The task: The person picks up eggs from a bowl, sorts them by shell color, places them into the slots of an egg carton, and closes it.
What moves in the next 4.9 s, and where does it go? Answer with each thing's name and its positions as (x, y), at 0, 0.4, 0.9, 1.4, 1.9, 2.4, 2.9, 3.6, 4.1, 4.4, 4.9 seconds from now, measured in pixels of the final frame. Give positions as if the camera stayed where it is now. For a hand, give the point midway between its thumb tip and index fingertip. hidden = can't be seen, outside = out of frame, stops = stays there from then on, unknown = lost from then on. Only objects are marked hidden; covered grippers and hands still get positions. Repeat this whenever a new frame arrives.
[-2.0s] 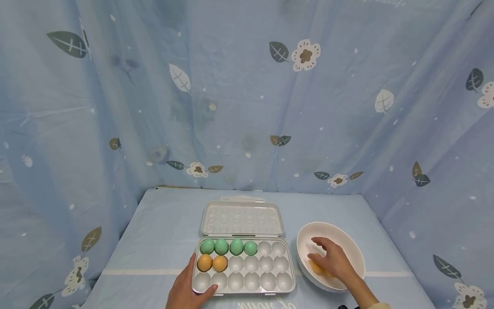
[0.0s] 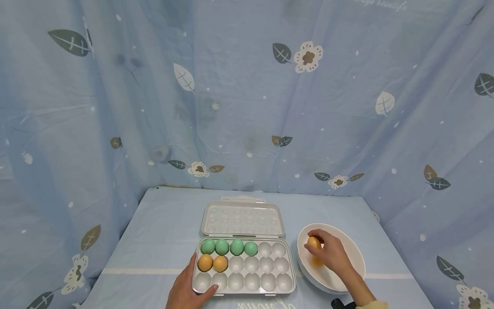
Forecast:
yellow-brown egg: (314, 244) (304, 236) (287, 235) (269, 244) (252, 253) (240, 259) (236, 264) stops
right hand: (305, 241) (295, 234) (279, 234) (261, 242) (244, 252) (231, 259) (228, 263) (254, 251) (268, 243) (278, 241) (297, 241)

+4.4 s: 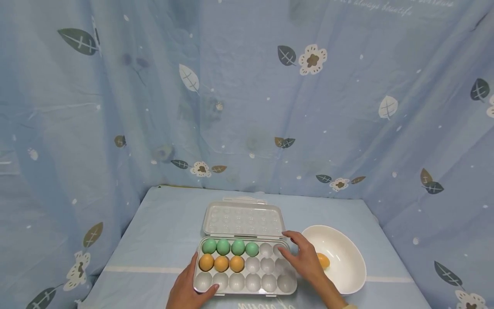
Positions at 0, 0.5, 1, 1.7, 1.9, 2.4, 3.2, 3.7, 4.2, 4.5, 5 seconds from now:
yellow-brown egg: (322, 261) (322, 261) (322, 261) (321, 257) (321, 258) (319, 257) (310, 240) (294, 239) (273, 246) (266, 252) (258, 257)
right hand: (279, 242) (298, 242) (307, 248) (312, 260) (312, 262) (312, 260) (303, 240) (286, 239) (267, 246) (260, 253) (253, 258)

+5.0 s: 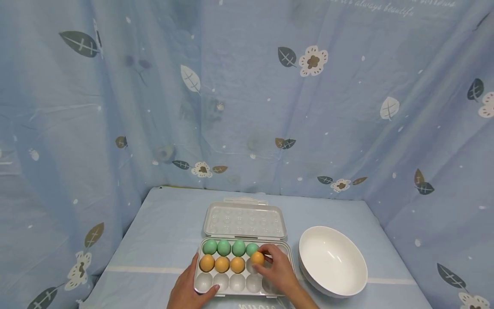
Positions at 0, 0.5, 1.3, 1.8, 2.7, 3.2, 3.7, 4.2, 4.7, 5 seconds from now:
right hand: (253, 260) (249, 266) (262, 245) (267, 231) (273, 221) (276, 222) (278, 217) (281, 212) (282, 213) (286, 219)

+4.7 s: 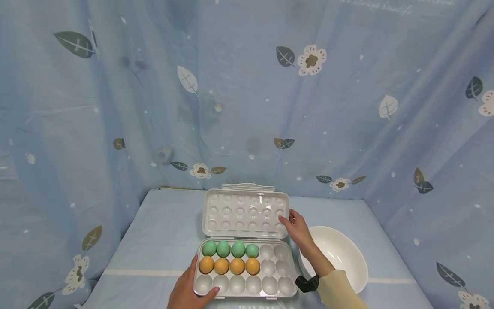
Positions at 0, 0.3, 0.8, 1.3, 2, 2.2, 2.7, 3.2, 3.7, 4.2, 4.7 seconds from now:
white plastic egg carton with hinged lid: (245, 245) (246, 246) (247, 252) (247, 259) (249, 263) (249, 265) (247, 265) stops
left hand: (206, 272) (205, 272) (205, 272) (199, 258) (219, 250) (220, 258) (222, 272) (223, 283) (231, 282) (244, 278) (244, 280)
right hand: (282, 213) (286, 219) (293, 227) (295, 237) (293, 250) (290, 254) (282, 273) (273, 284) (257, 284) (246, 280) (244, 281)

